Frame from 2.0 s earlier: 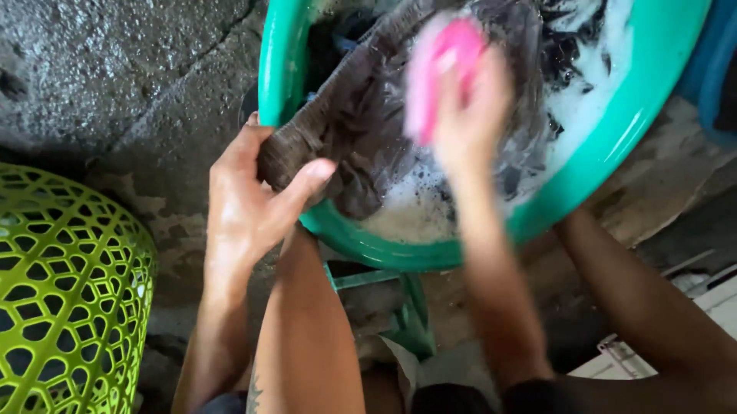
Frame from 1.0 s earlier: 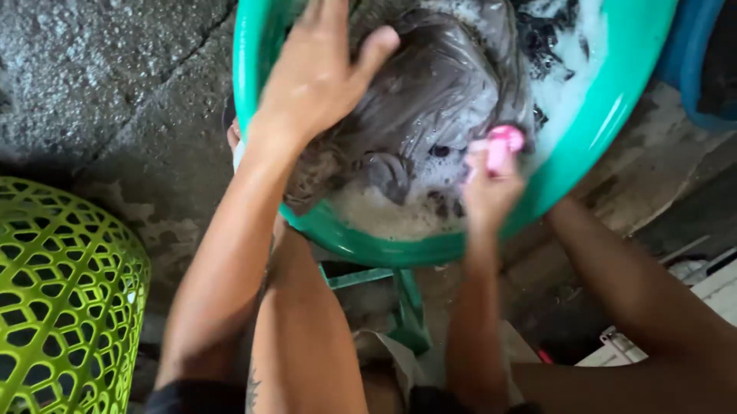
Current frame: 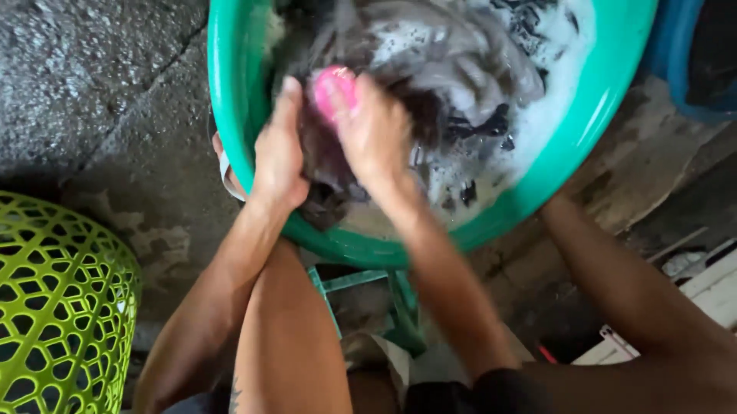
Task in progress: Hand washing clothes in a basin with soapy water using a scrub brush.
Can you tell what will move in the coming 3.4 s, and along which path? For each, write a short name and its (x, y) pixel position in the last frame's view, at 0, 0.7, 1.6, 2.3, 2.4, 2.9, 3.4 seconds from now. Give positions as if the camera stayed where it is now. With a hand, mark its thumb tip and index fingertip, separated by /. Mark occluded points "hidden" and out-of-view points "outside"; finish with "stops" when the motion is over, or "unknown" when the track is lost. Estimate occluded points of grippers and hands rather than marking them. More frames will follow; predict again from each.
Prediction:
gray shorts: (420, 75) (423, 87) (421, 79) (422, 87) (418, 92) (364, 119) (309, 143)
pink scrub brush: (335, 94) (335, 111) (338, 135) (357, 163) (359, 138) (513, 74) (498, 38)
left hand: (288, 87)/(311, 105) (295, 96)/(314, 117) (277, 57)/(304, 55) (315, 97)/(316, 89) (300, 108)/(308, 118) (255, 172)/(240, 169) (98, 228)/(141, 195)
right hand: (352, 79)/(370, 83) (341, 98)/(361, 100) (342, 112)/(351, 123) (357, 149)/(372, 161) (366, 123)/(379, 136) (509, 60)/(522, 56) (500, 23)/(517, 26)

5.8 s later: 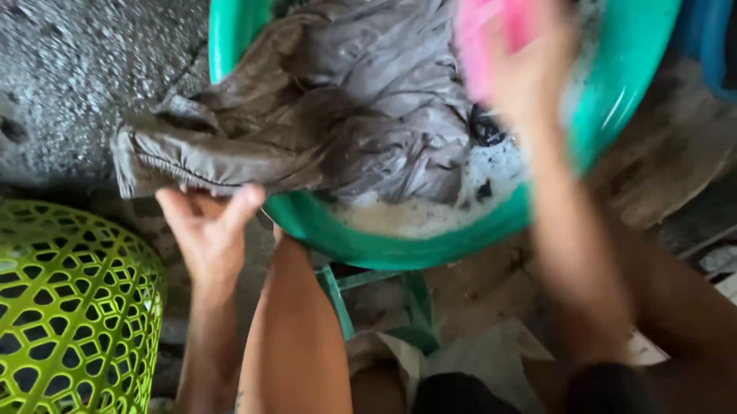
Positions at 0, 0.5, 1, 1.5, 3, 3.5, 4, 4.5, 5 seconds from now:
gray shorts: (334, 115) (309, 108) (325, 112) (331, 119) (407, 61) (405, 93) (396, 104) (392, 111) (375, 142)
pink scrub brush: (495, 40) (507, 22) (323, 104) hidden (499, 37) (566, 58) (408, 142) (522, 52) (479, 27)
left hand: (253, 189)/(200, 170) (187, 180)/(144, 159) (251, 179)/(240, 166) (271, 195)/(244, 150) outside (378, 191)/(370, 165) (337, 200)/(359, 177) (360, 207)/(356, 180) (309, 223)/(326, 189)
right hand: (500, 27)/(515, 7) (452, 38)/(467, 39) (318, 101)/(339, 90) unknown

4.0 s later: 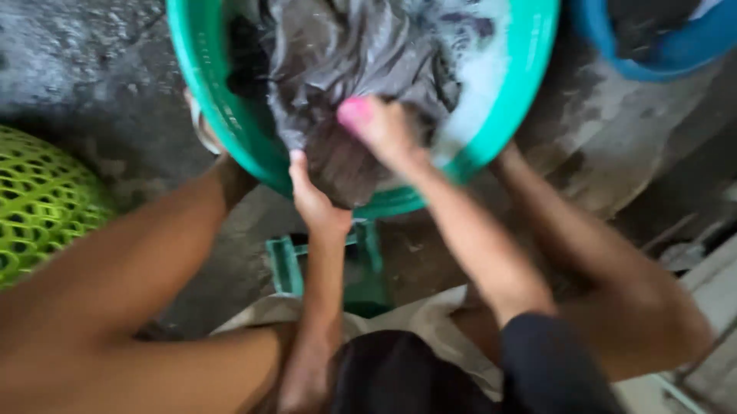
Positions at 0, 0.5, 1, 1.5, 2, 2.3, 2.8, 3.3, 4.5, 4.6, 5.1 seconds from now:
gray shorts: (346, 75) (341, 79) (318, 95) (324, 87) (317, 80) (325, 74) (314, 81) (330, 111) (323, 81) (313, 88) (333, 99)
pink scrub brush: (358, 114) (452, 34) (426, 23) (336, 93) (410, 30) (344, 117) (470, 26) (368, 52) outside (369, 64) (402, 7)
left hand: (287, 159)/(313, 145) (308, 166)/(308, 144) (251, 164)/(272, 139) (283, 168)/(298, 157) (300, 171)/(294, 163) (224, 173)/(235, 149) (227, 165)/(246, 129) (326, 224)/(329, 205) (318, 203)/(313, 186) (316, 200)/(320, 187) (323, 211)/(335, 192)
right hand: (341, 115)/(360, 108) (440, 30)/(457, 22) (424, 12)/(443, 7) (323, 93)/(338, 86) (408, 17)/(417, 14) (341, 114)/(356, 107) outside (351, 57)/(373, 40) outside (366, 62)/(374, 46) (389, 5)/outside

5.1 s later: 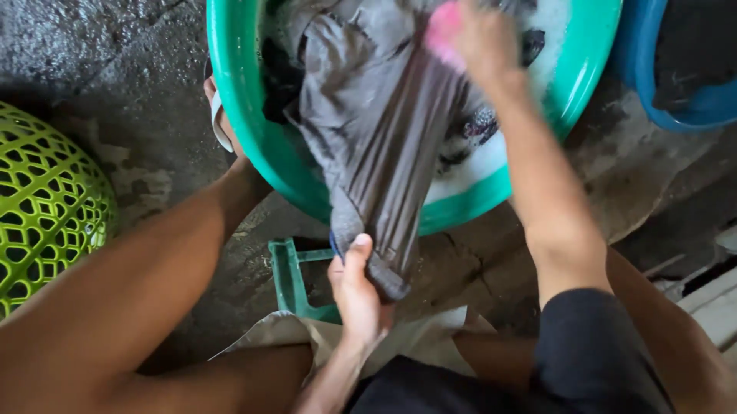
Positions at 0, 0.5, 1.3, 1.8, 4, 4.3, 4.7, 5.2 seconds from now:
gray shorts: (380, 127) (366, 94) (375, 111) (382, 113) (383, 104) (394, 57) (410, 25) (380, 7)
pink scrub brush: (447, 32) (367, 174) (365, 211) (353, 202) hidden (412, 107) (371, 72) (373, 62)
left hand: (359, 241)/(369, 220) (391, 221)/(369, 201) (325, 181)/(358, 172) (312, 166)/(349, 155) (410, 186)/(376, 155) (357, 110)/(331, 108) (360, 97)/(313, 92) (319, 110)/(305, 110)
right hand: (435, 29)/(459, 14) (351, 158)/(357, 149) (360, 200)/(373, 199) (352, 194)/(361, 186) unknown

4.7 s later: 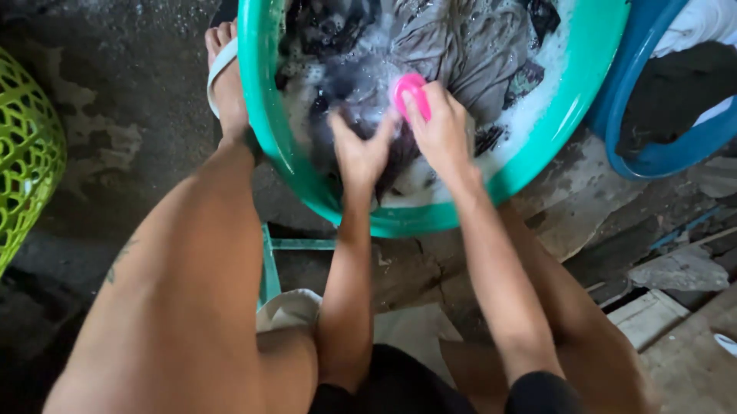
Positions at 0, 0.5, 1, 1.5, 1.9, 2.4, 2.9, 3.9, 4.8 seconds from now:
gray shorts: (455, 63) (434, 41) (393, 78) (422, 56) (425, 93) (416, 72) (384, 108) (431, 84) outside
pink scrub brush: (412, 99) (422, 92) (416, 20) (332, 79) outside (351, 95) (453, 8) (518, 47) (551, 144)
left hand: (392, 118)/(345, 102) (351, 123)/(337, 120) (263, 39)/(255, 6) (265, 41)/(256, 7) (263, 42)/(255, 6) (265, 44)/(254, 8) (264, 45)/(257, 22) (310, 109)/(273, 40) outside
right hand: (417, 89)/(431, 92) (421, 90)/(433, 92) (405, 5)/(421, 10) (329, 66)/(348, 64) outside (358, 67)/(361, 69) outside (533, 13)/(539, 22) outside

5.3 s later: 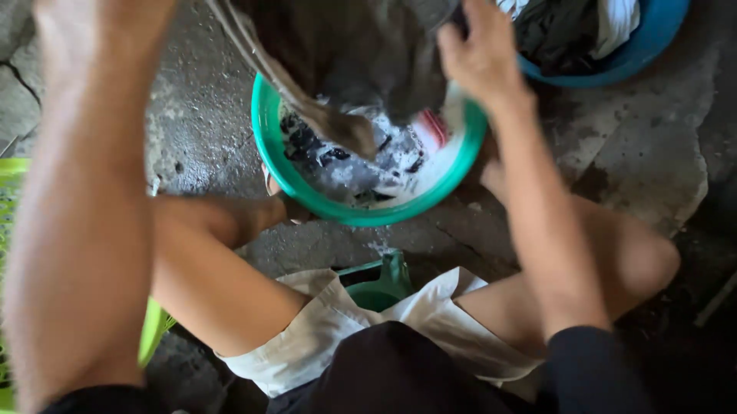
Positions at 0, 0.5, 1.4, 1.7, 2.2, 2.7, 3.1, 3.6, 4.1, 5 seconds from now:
gray shorts: (346, 58) (338, 82) (386, 119) (387, 110) (371, 93) (357, 105) (363, 91) (346, 97) (335, 92) (335, 91)
pink scrub brush: (431, 131) hidden hidden (477, 101) (338, 112) (330, 128) (325, 141) (400, 23) (345, 138) (460, 150)
right hand: (453, 29)/outside (413, 64)/(412, 42) (450, 130)/(452, 130) (454, 95)/(462, 93) (325, 93)/(333, 93) unknown

